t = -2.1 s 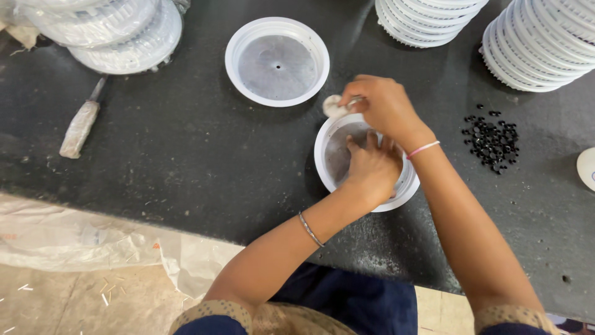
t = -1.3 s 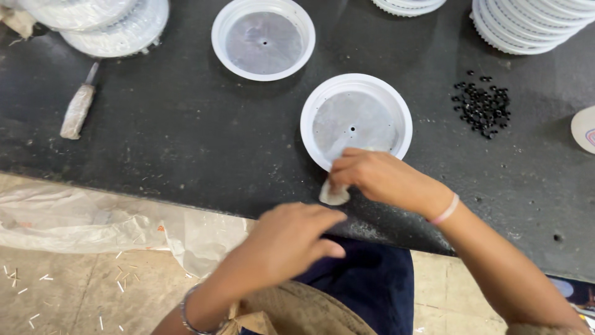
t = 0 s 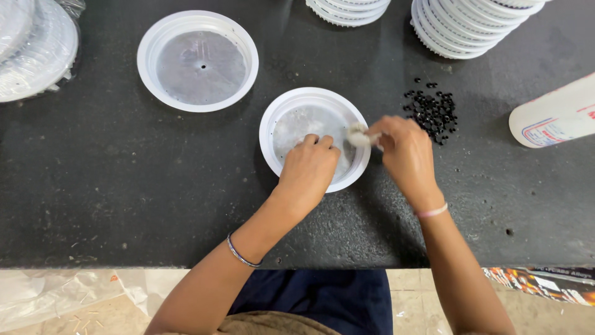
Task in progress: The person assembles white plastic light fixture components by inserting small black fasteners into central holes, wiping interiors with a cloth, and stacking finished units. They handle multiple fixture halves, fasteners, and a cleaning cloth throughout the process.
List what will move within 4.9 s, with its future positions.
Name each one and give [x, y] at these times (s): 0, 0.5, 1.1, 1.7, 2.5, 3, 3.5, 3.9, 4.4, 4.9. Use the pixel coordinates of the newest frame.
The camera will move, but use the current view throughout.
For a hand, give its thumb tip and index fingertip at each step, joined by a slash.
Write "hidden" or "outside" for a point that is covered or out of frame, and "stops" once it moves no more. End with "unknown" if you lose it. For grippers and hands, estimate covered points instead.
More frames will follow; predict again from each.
white round fixture housing: [314, 140] [313, 139] [313, 138] [313, 138] [313, 138] [312, 140] [313, 134] [335, 91] [298, 118] [301, 120]
off-white cleaning cloth: [360, 138] [351, 120] [372, 183] [488, 134] [483, 142] stops
left hand: [322, 167]/[329, 160] [320, 165]/[326, 158] [313, 141]/[325, 130] [246, 63]/[247, 66] [200, 55]/[234, 50] [183, 56]/[226, 54] [180, 58]/[225, 56] [205, 60]/[256, 66] [212, 68]/[261, 75] [217, 69]/[264, 74]
right hand: [381, 133]/[370, 129] [370, 117]/[362, 113] [381, 179]/[374, 169] [497, 126]/[500, 120] [272, 195]/[277, 153] [266, 185]/[276, 174] [265, 167]/[276, 162] [399, 75]/[380, 78] [350, 84]/[331, 83] [400, 89]/[401, 80]

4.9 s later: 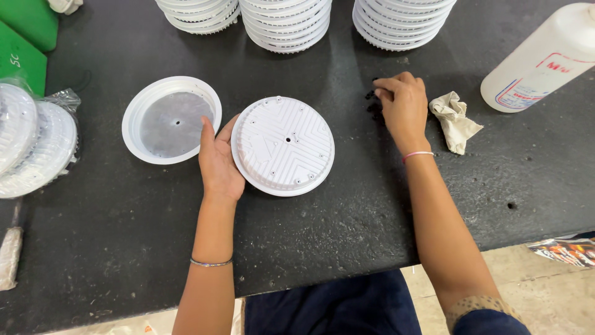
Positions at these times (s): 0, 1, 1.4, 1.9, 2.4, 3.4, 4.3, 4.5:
white round fixture housing: [284, 145] [288, 144] [288, 144] [292, 143] [296, 142] stops
left hand: [200, 121]/[245, 113] [211, 119]/[252, 111] [210, 119]/[252, 111] [215, 118]/[256, 110] [224, 116]/[262, 108] [238, 113]/[265, 109] stops
right hand: [377, 91]/[374, 83] [365, 108]/[363, 104] [370, 104]/[368, 98] [365, 103]/[364, 96] [311, 137]/[303, 128] stops

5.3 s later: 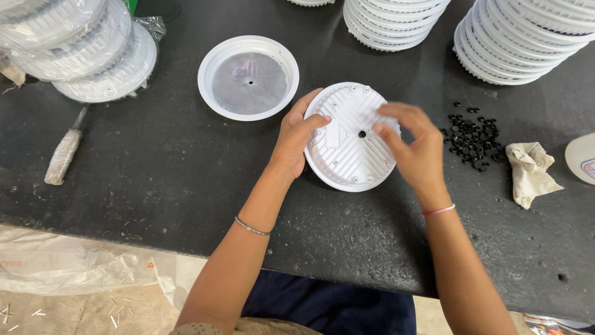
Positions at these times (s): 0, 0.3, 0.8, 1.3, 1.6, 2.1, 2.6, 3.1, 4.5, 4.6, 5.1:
white round fixture housing: [352, 137] [355, 136] [356, 135] [361, 135] [359, 134] [349, 135] [345, 122] [354, 139] [358, 141] stops
small black fastener: [362, 134] [365, 136] [367, 136] [370, 139] [366, 139] [353, 136] [346, 130] [351, 140] [354, 141] stops
left hand: [326, 119]/[325, 93] [328, 121]/[328, 89] [332, 122]/[329, 89] [341, 125]/[336, 88] [334, 117]/[334, 87] [304, 97]/[319, 88] [276, 90]/[295, 71] [254, 89]/[288, 63] [268, 87]/[310, 76] [270, 86]/[315, 79] [276, 86]/[327, 80]
right hand: [377, 127]/[384, 108] [378, 133]/[404, 94] [369, 140]/[404, 94] [373, 143]/[407, 94] [367, 142]/[409, 89] [395, 113]/[402, 98] [441, 98]/[402, 92] [464, 105]/[418, 76] [454, 104]/[403, 84] [455, 104]/[404, 83] [454, 105]/[408, 81]

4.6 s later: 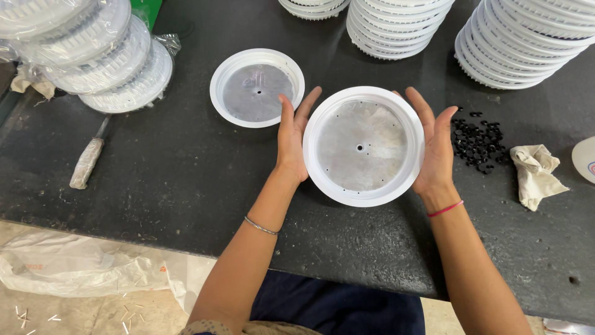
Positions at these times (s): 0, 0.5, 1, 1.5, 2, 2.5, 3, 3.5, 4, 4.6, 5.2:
white round fixture housing: [363, 146] [365, 145] [366, 146] [365, 147] [367, 145] [342, 117] [501, 7] outside outside outside outside
white round fixture housing: [258, 87] [258, 87] [258, 87] [258, 87] [258, 87] [258, 87] [256, 88] [336, 130] [344, 134] stops
small black fastener: [360, 148] [362, 147] [362, 148] [360, 149] [363, 147] [339, 118] hidden hidden hidden hidden hidden
stack of white fixture housings: [522, 41] [522, 41] [522, 41] [522, 41] [522, 41] [522, 41] [522, 41] [522, 41] [522, 41] [530, 29] [512, 6]
left hand: [278, 96]/[320, 88] [283, 95]/[333, 89] [287, 96]/[334, 92] [296, 97]/[335, 96] [310, 103]/[329, 100] [272, 95]/[294, 82] [316, 104]/[285, 78] [342, 114]/[347, 104] [338, 110]/[339, 105] [292, 91]/[296, 88] [277, 93]/[297, 91]

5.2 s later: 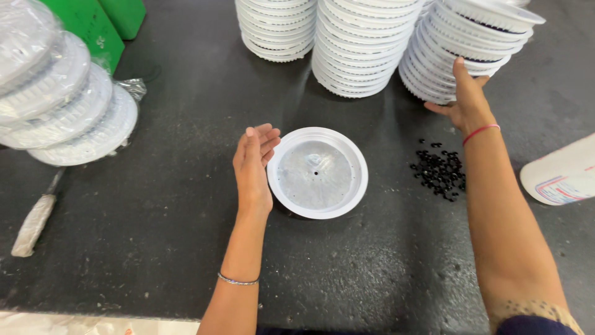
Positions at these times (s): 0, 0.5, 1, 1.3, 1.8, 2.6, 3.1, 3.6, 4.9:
white round fixture housing: [317, 173] [317, 173] [317, 173] [316, 170] [321, 158] [324, 160] [317, 159] [313, 160] [318, 162]
left hand: [248, 131]/[269, 127] [247, 129]/[265, 125] [243, 132]/[251, 128] [247, 136]/[247, 134] [234, 130]/[261, 115] [237, 129]/[270, 116] [230, 129]/[261, 115] [223, 130]/[257, 114] [239, 128]/[269, 114]
right hand: [459, 59]/[485, 68] [450, 66]/[459, 67] [379, 145]/[368, 146] [374, 157]/[365, 161] [365, 162]/[356, 160] [364, 164]/[357, 162] [365, 159]/[354, 161] [360, 169]/[347, 164] [365, 169]/[356, 170]

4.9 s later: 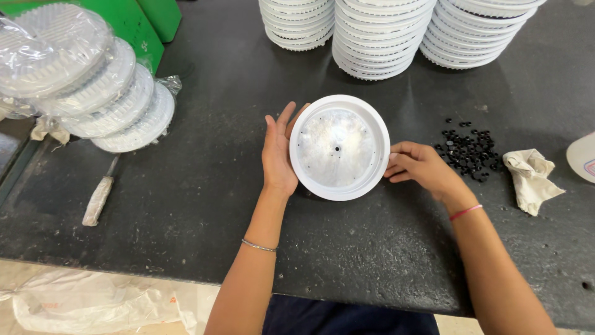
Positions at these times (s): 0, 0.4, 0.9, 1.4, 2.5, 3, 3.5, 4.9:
white round fixture housing: [339, 147] [345, 160] [348, 160] [345, 158] [348, 151] [352, 151] [366, 151] [374, 150]
off-white cleaning cloth: [531, 179] [531, 179] outside outside outside hidden hidden [360, 98]
white plastic bottle with red label: [583, 157] [583, 157] [583, 157] outside outside outside outside outside
left hand: [264, 118]/[293, 104] [281, 118]/[306, 112] [289, 117]/[312, 114] [286, 117]/[309, 113] [288, 112]/[312, 108] [292, 116]/[312, 113] [303, 117]/[335, 114] [360, 155]/[351, 114]
right hand: [392, 156]/[383, 158] [484, 147]/[480, 139] outside outside outside outside unknown

